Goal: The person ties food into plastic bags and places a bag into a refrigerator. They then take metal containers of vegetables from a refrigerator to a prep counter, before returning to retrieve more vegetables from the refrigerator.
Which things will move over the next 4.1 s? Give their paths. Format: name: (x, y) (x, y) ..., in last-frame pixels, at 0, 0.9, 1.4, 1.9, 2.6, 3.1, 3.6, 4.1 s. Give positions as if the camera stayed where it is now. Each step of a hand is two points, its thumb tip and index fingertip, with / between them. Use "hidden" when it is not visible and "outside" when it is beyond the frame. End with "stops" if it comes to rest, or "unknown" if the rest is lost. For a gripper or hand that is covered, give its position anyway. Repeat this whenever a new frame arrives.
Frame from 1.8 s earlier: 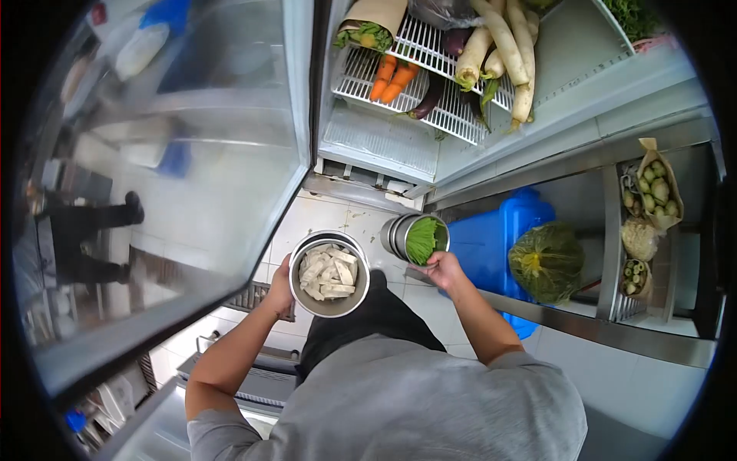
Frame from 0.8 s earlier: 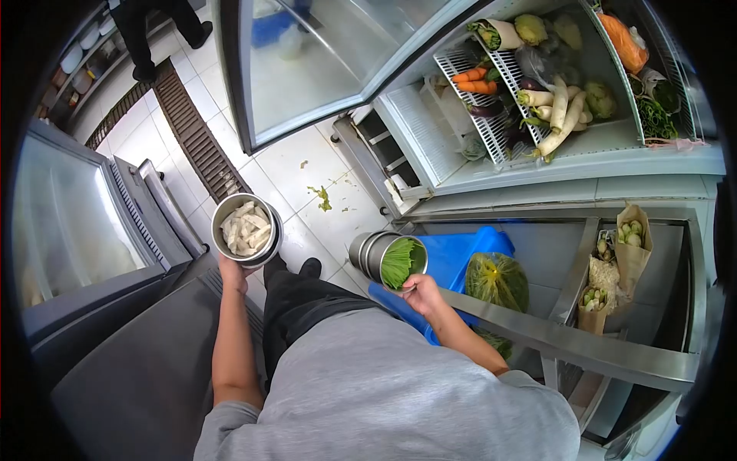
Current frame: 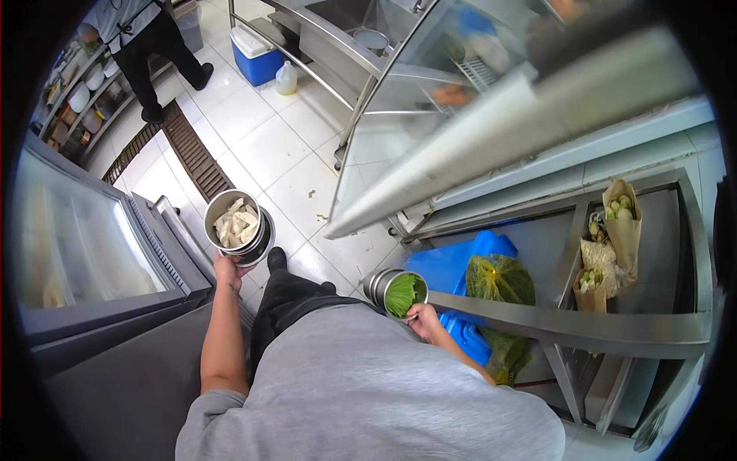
stack of metal containers with white vegetable pieces: (238, 226) (207, 101) (146, 82) (96, 83) (38, 153) hidden hidden hidden
stack of metal containers with green leaves: (396, 293) (330, 177) (248, 77) (167, 49) (72, 105) (37, 158) hidden hidden
left hand: (237, 260)/(229, 240) (199, 127)/(207, 131) (147, 120)/(150, 119) (105, 116)/(103, 115) (53, 173)/(51, 177) (30, 228)/(30, 231) unknown
right hand: (409, 311)/(400, 301) (340, 203)/(336, 198) (267, 88)/(263, 90) (182, 50)/(180, 56) (83, 94)/(82, 102) (43, 147)/(44, 153) unknown

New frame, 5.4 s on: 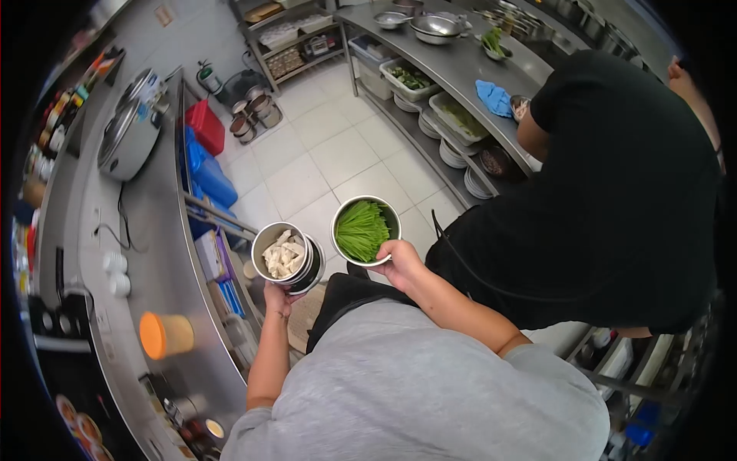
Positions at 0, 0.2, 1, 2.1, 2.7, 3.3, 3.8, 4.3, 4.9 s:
stack of metal containers with white vegetable pieces: (287, 256) (292, 203) (403, 42) (455, 32) hidden hidden hidden hidden hidden
stack of metal containers with green leaves: (365, 230) (363, 200) (450, 58) (484, 44) hidden hidden hidden hidden hidden
left hand: (280, 279)/(285, 269) (278, 225)/(288, 225) (388, 69)/(391, 66) (449, 86)/(448, 95) (309, 338)/(311, 330) (461, 358)/(464, 355) outside (522, 417)/(521, 410) outside
right hand: (380, 254)/(372, 240) (373, 227)/(371, 215) (448, 74)/(453, 76) (355, 213)/(352, 217) (279, 335)/(278, 340) (240, 403)/(231, 407) outside outside outside

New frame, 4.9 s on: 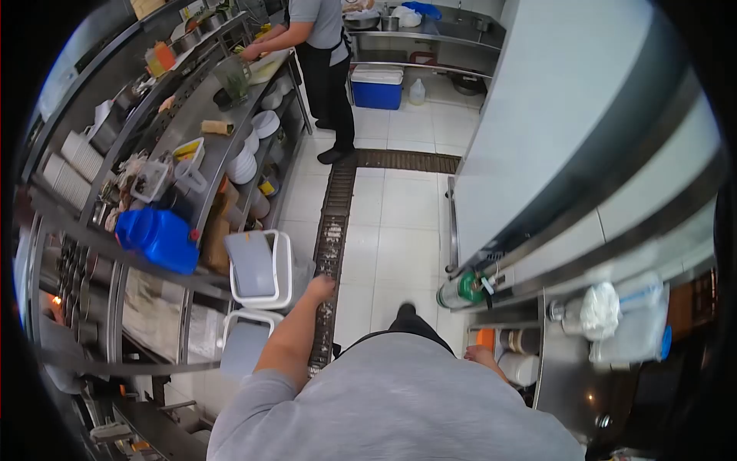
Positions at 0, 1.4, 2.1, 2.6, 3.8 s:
glass refrigerator door: hidden (534, 49) (534, 49) (534, 49) (573, 32)
left hand: (335, 288)/(331, 287) (414, 67)/(414, 66) (464, 66)/(461, 66) (505, 80)/(503, 81) (587, 31)/(585, 28)
right hand: (465, 350)/(464, 347) (460, 111)/(461, 113) (490, 145)/(489, 148) (546, 139)/(545, 142) (603, 153)/(603, 155)

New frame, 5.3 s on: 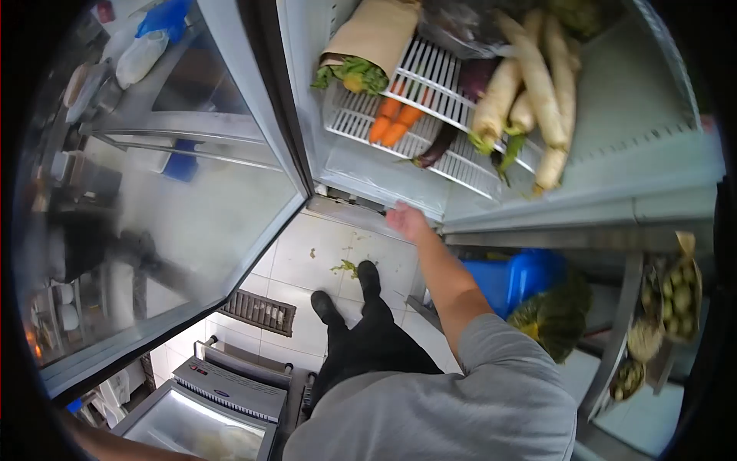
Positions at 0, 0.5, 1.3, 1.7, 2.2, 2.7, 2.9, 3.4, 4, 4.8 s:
glass refrigerator door: (167, 196) (159, 203) (175, 208) (179, 209) (182, 205) (183, 207) (182, 216) (182, 240) stops
clear plastic bag of green vegetables: hidden hidden (443, 205) (443, 205) (443, 205) (443, 205) (448, 208) (456, 220) (326, 252) (337, 282)
plastic bag of white food: hidden hidden (398, 187) (398, 187) (390, 181) (391, 180) (397, 184) (397, 184) (385, 183) (410, 197)
white plastic tray: (340, 115) (350, 130) (375, 203) (375, 193) stops
right hand: (400, 205)/(394, 206) (428, 153)/(421, 149) (422, 217)/(413, 216) (406, 211)/(420, 199) (389, 199)/(406, 171) (390, 196)/(397, 174) (445, 200)/(465, 187) (455, 233)/(465, 217) (391, 199)/(389, 171) (438, 203)/(437, 197)

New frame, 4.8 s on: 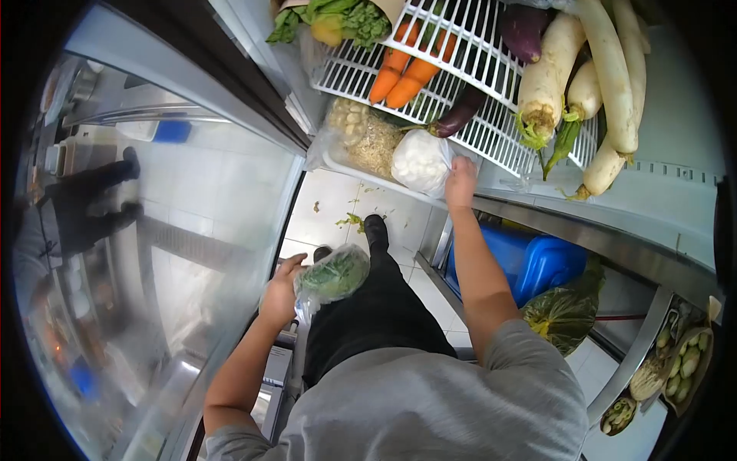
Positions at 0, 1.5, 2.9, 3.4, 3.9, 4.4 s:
glass refrigerator door: (155, 236) (155, 236) (226, 193) (219, 180) (216, 173) (215, 185)
clear plastic bag of green vegetables: (332, 277) (308, 274) (245, 254) (237, 245) stops
long purple eggplant: (458, 113) (458, 113) (458, 113) (517, 111) (519, 77) hidden
left hand: (311, 285)/(309, 270) (297, 282)/(294, 272) (220, 271)/(217, 255) (217, 259)/(210, 250) stops
right hand: (455, 172)/(454, 166) (366, 99)/(380, 62) (426, 145)/(430, 128) (533, 164)/(540, 157) (514, 108)/(533, 101) (439, 26)/(465, 5)

